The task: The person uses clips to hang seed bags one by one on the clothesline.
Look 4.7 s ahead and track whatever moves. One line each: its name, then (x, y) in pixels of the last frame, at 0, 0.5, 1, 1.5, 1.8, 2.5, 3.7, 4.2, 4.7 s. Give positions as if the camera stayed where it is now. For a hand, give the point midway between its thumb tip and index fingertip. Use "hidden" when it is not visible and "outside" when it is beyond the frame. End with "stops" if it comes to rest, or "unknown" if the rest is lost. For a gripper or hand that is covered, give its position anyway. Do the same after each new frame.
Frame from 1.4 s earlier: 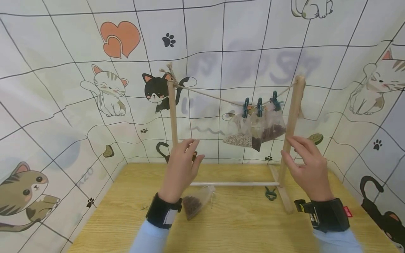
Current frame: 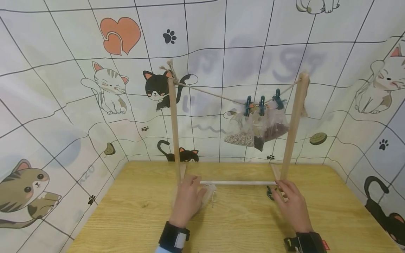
dark green plastic clip: (271, 193) (270, 192) (270, 191) (269, 191) (266, 191) (238, 193) (233, 197) (237, 198) (238, 199)
left hand: (206, 183) (224, 191) (239, 206) (243, 213) (242, 208) (239, 194) (238, 197) (216, 183) (214, 187)
right hand: (277, 186) (275, 190) (272, 192) (273, 197) (267, 194) (240, 193) (242, 196) (247, 197) (248, 197)

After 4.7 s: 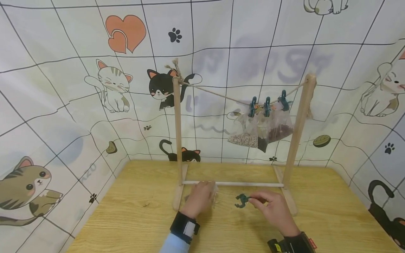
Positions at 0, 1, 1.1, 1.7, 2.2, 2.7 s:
dark green plastic clip: (242, 201) (249, 188) (250, 181) (248, 132) (240, 103) (234, 97)
translucent bag of brown seeds: (212, 195) (215, 195) (215, 192) (214, 149) (219, 129) (220, 126)
left hand: (216, 188) (219, 181) (220, 175) (220, 127) (222, 105) (224, 101)
right hand: (251, 199) (261, 189) (262, 183) (261, 134) (253, 101) (244, 94)

